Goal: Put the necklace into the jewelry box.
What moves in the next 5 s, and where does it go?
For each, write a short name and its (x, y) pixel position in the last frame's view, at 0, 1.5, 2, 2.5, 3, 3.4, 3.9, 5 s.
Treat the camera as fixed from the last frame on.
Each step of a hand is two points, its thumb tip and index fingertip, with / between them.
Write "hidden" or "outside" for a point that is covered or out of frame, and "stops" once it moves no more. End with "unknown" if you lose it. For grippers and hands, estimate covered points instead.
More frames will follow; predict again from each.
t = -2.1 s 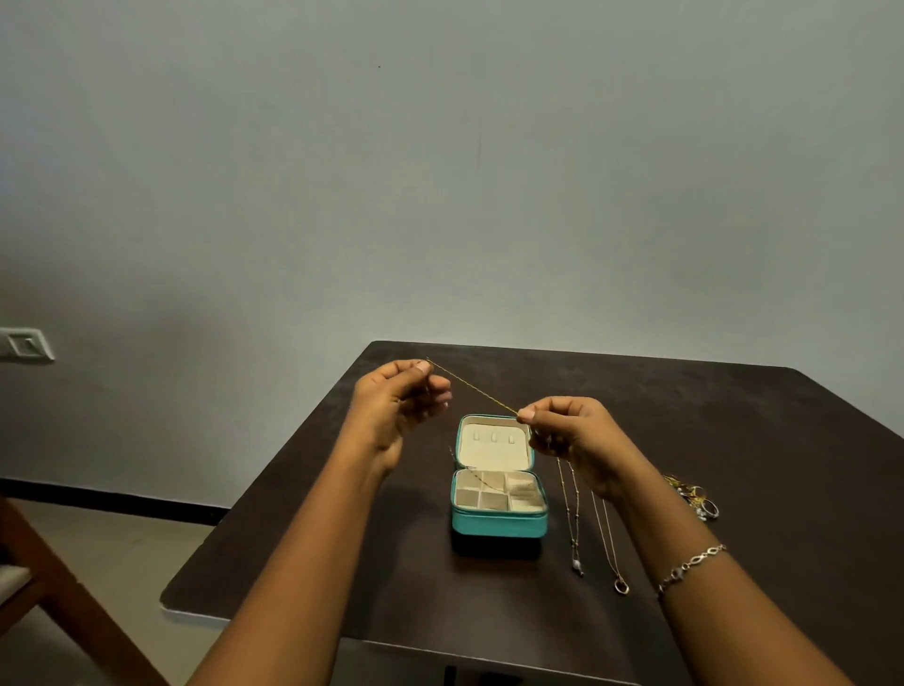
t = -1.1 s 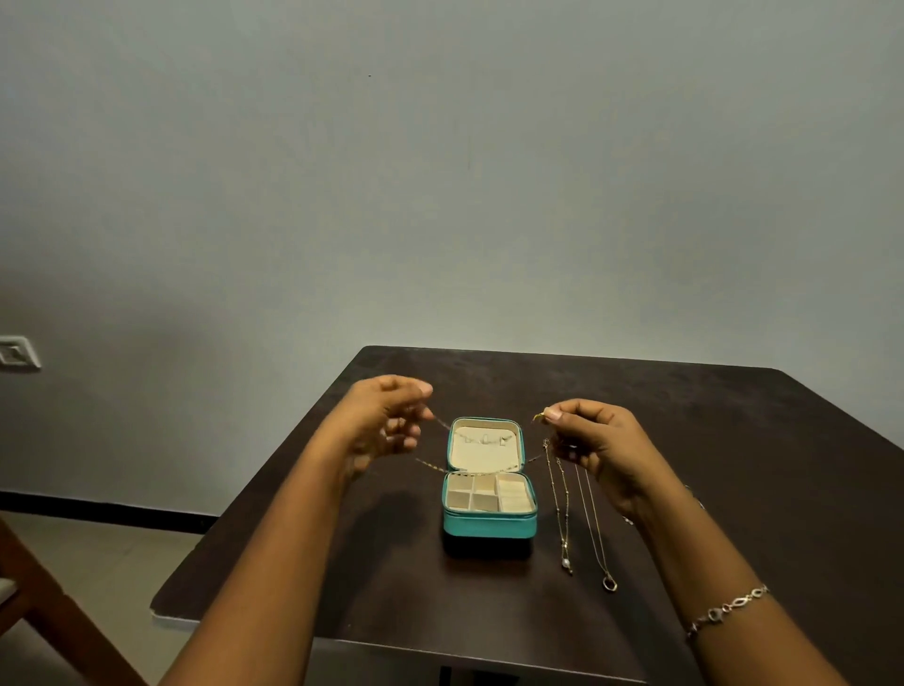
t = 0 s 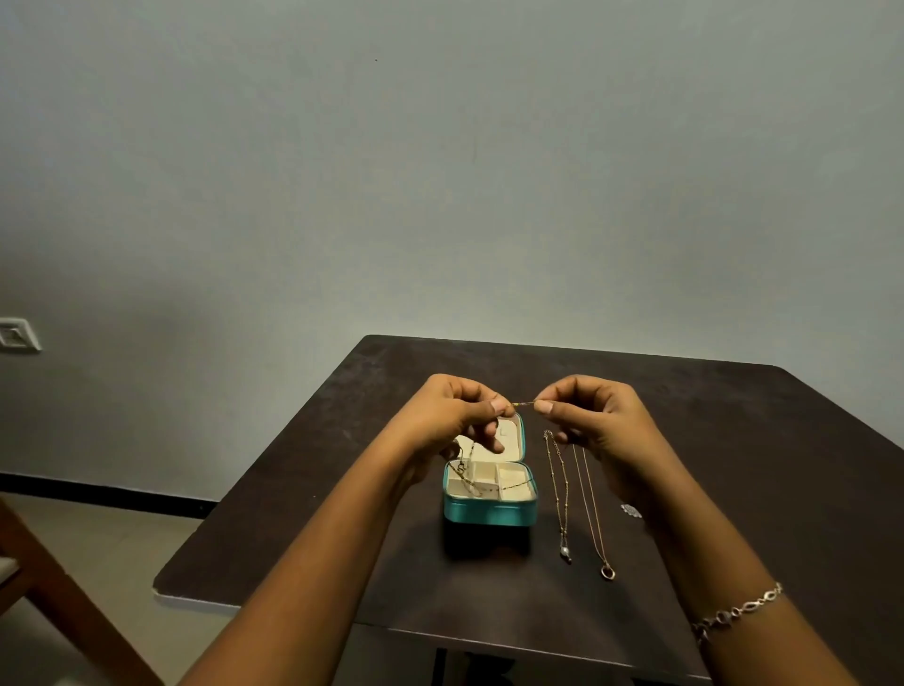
gold link chain necklace: (501, 446) (508, 445) (502, 472) (504, 470) (507, 473) (506, 473) (501, 474) (517, 445)
left hand: (505, 405)/(514, 417) (506, 410)/(509, 439) (520, 411)/(523, 434) (524, 415)/(526, 438) (520, 425)/(518, 436) (515, 434)/(516, 443) (503, 426)/(510, 432) (427, 378)/(442, 363)
right hand: (533, 406)/(534, 405) (559, 397)/(560, 393) (543, 411)/(525, 423) (528, 439)/(516, 446) (532, 433)/(528, 435) (527, 427)/(525, 427) (529, 435)/(525, 428) (605, 505)/(597, 490)

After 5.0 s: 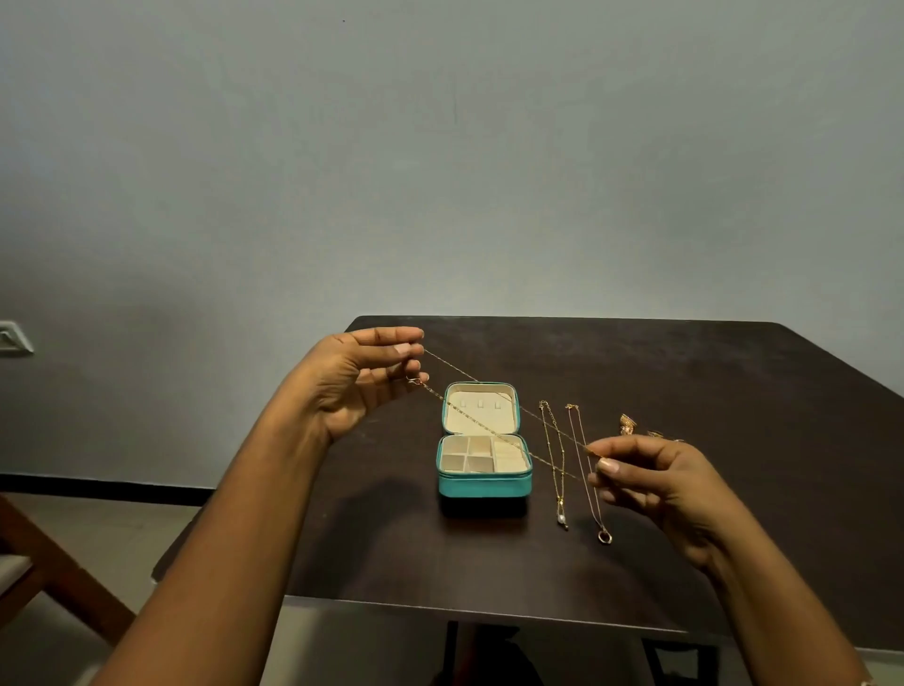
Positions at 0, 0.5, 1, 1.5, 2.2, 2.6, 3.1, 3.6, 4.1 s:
gold link chain necklace: (506, 416) (527, 451) (614, 433) (623, 450) (623, 460) (616, 455) stops
left hand: (410, 353)/(424, 337) (425, 383)/(424, 373) (537, 336)/(546, 326) (575, 365)/(591, 356) (589, 404)/(597, 394) (570, 376)/(570, 376) (552, 401)/(554, 397) (530, 390)/(540, 384) (542, 398)/(542, 395)
right hand: (599, 471)/(590, 457) (625, 518)/(619, 511) (653, 538)/(653, 537) (622, 559)/(625, 549) (627, 545)/(629, 542) (626, 535)/(638, 536) (592, 522)/(591, 522) (560, 521)/(567, 524) (565, 522)/(569, 528)

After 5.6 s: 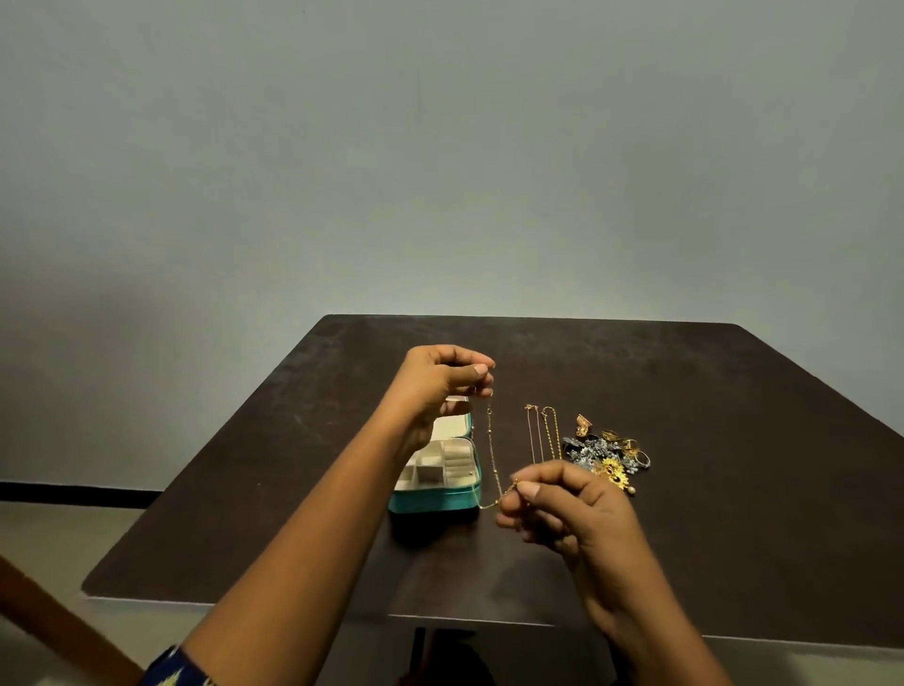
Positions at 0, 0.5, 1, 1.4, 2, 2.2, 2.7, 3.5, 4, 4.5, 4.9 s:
pearl pendant necklace: (490, 460) (515, 461) (526, 452) (513, 466) (507, 459) (500, 453) (533, 421) (505, 413) (471, 401) (434, 416) (434, 415)
left hand: (484, 370)/(494, 367) (509, 386)/(523, 397) (547, 411)/(545, 405) (524, 415)/(537, 395) (515, 414)/(535, 399) (495, 397)/(515, 385) (491, 406)/(501, 405) (395, 419)/(379, 404) (399, 434)/(386, 400) (401, 437)/(399, 403) (403, 440)/(406, 403)
right hand: (507, 490)/(509, 486) (543, 462)/(524, 411) (527, 469)/(530, 397) (563, 477)/(552, 438) (501, 496)/(499, 487) (529, 519)/(515, 492) (604, 443)/(574, 412) (515, 369)/(502, 380) (465, 357)/(455, 366) (426, 369)/(423, 380) (429, 364)/(425, 363)

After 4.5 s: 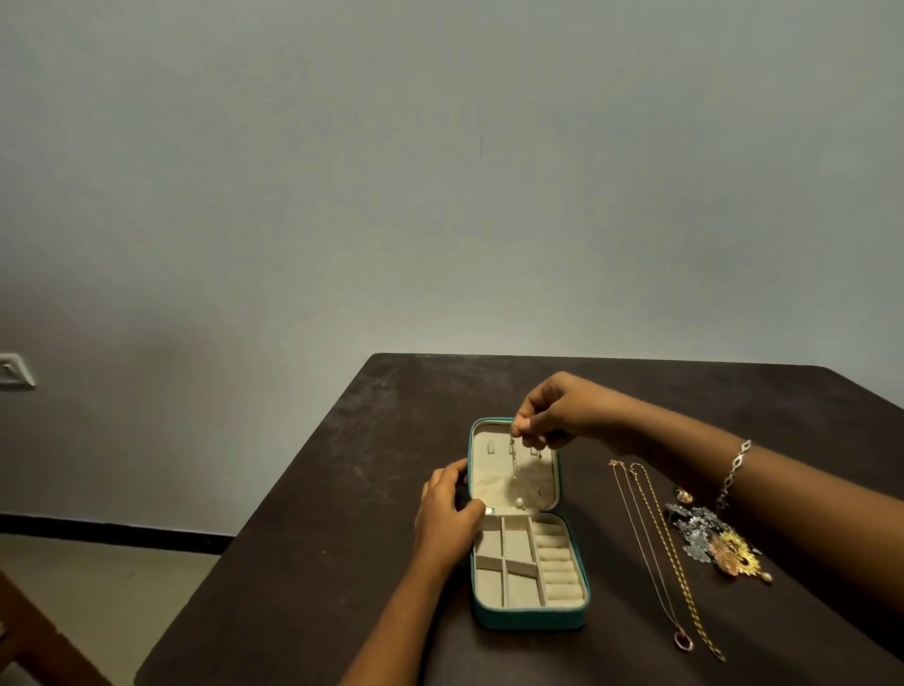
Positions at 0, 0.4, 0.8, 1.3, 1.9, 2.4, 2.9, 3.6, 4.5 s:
left hand: (479, 498)/(473, 457) (487, 503)/(483, 459) (485, 503)/(484, 460) (484, 504)/(487, 459) (488, 503)/(488, 456) (486, 500)/(482, 453) (479, 486)/(477, 459) (494, 428)/(495, 408) (617, 471)/(610, 459)
right hand: (516, 424)/(514, 437) (512, 415)/(506, 414) (516, 458)/(510, 431) (516, 461)/(512, 432) (515, 423)/(506, 413) (557, 413)/(547, 404) (711, 592)/(687, 579) (716, 668)/(681, 645) (700, 672)/(690, 656)

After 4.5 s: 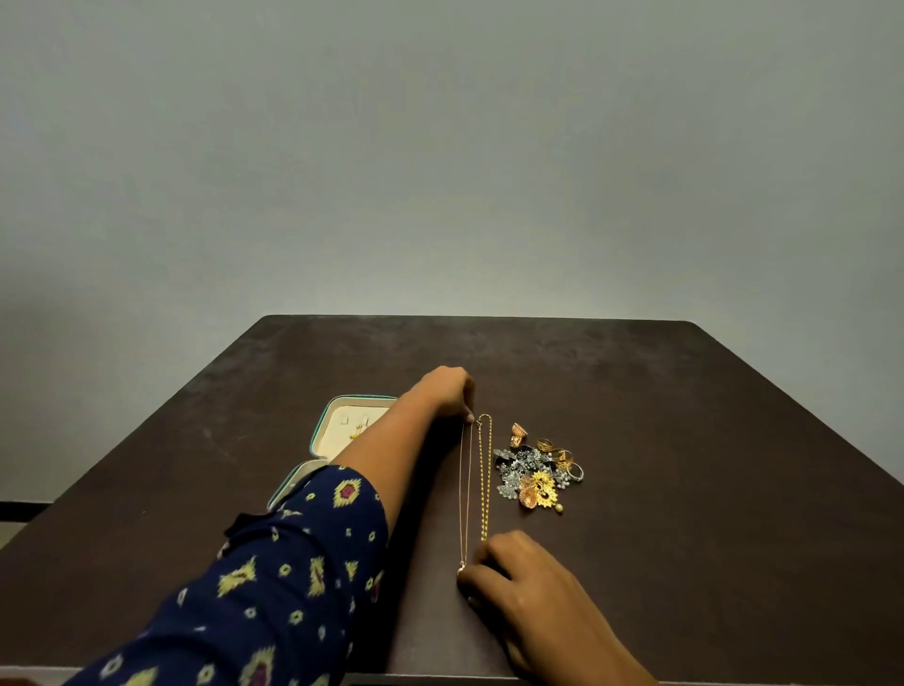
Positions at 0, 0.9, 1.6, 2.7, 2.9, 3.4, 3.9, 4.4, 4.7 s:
thin necklace with ring pendant: (465, 492) (457, 465) (441, 462) (425, 581) (431, 576) (435, 577) (430, 594) (430, 530) (432, 513)
left hand: (468, 422)/(465, 411) (447, 359)/(447, 367) (414, 327)/(417, 340) (425, 467)/(433, 468) (444, 473)/(443, 486) (462, 519)/(466, 495) (456, 527)/(471, 478) (405, 471)/(419, 452) (398, 469)/(413, 447)
right hand: (470, 593)/(465, 580) (470, 595)/(472, 586) (470, 611)/(467, 593) (459, 576)/(430, 507) (461, 576)/(434, 497) (478, 558)/(445, 500) (447, 613)/(424, 588) (497, 602)/(479, 570) (529, 561)/(504, 533)

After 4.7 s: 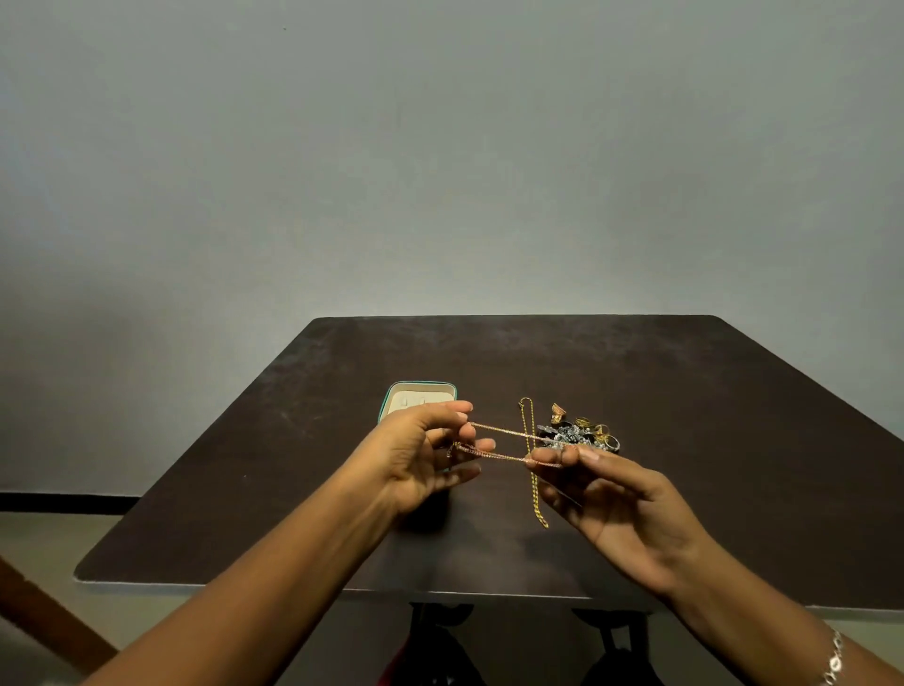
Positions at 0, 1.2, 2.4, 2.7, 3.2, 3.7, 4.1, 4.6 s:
thin necklace with ring pendant: (508, 446) (605, 479) (467, 390) (406, 381) (399, 410) stops
left hand: (470, 423)/(480, 407) (404, 402)/(413, 396) (380, 417)/(383, 416) (382, 421)/(385, 397) (382, 422)/(390, 401) (382, 424)/(389, 404) (384, 422)/(391, 403) (380, 422)/(392, 397)
right hand: (590, 470)/(564, 464) (598, 440)/(583, 445) (450, 340)/(442, 353) (402, 341)/(392, 352) (383, 363)/(379, 374) (398, 396)/(391, 381) (406, 399)/(397, 380) (394, 356)/(393, 349)

